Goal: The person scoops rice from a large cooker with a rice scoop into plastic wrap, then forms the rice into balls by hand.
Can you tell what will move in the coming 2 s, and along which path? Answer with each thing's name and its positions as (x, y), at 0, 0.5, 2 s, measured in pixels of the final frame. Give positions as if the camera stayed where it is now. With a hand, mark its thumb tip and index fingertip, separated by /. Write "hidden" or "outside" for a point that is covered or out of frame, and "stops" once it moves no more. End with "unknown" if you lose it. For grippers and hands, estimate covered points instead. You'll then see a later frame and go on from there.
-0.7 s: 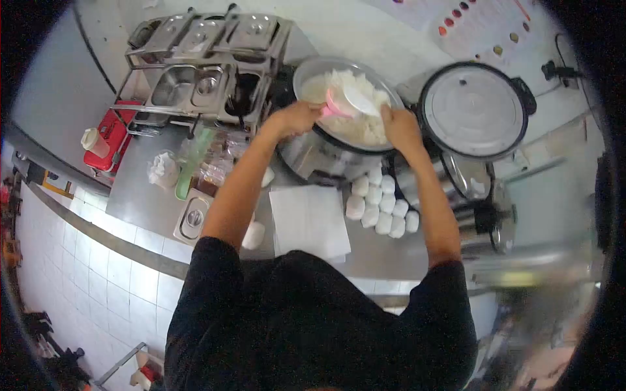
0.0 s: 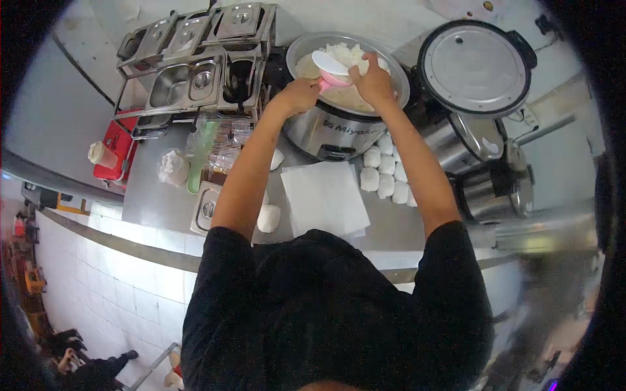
pink plastic rice scoop: (334, 77) (326, 93) (324, 66)
white rice paddle: (333, 65) (370, 83) (370, 83)
round portion of cooked rice: hidden (330, 85) (328, 198)
left hand: (319, 88)/(321, 82) (325, 138)/(300, 115) (311, 239)/(313, 230)
right hand: (351, 69)/(368, 58) (356, 125)/(369, 103) (382, 163)/(414, 154)

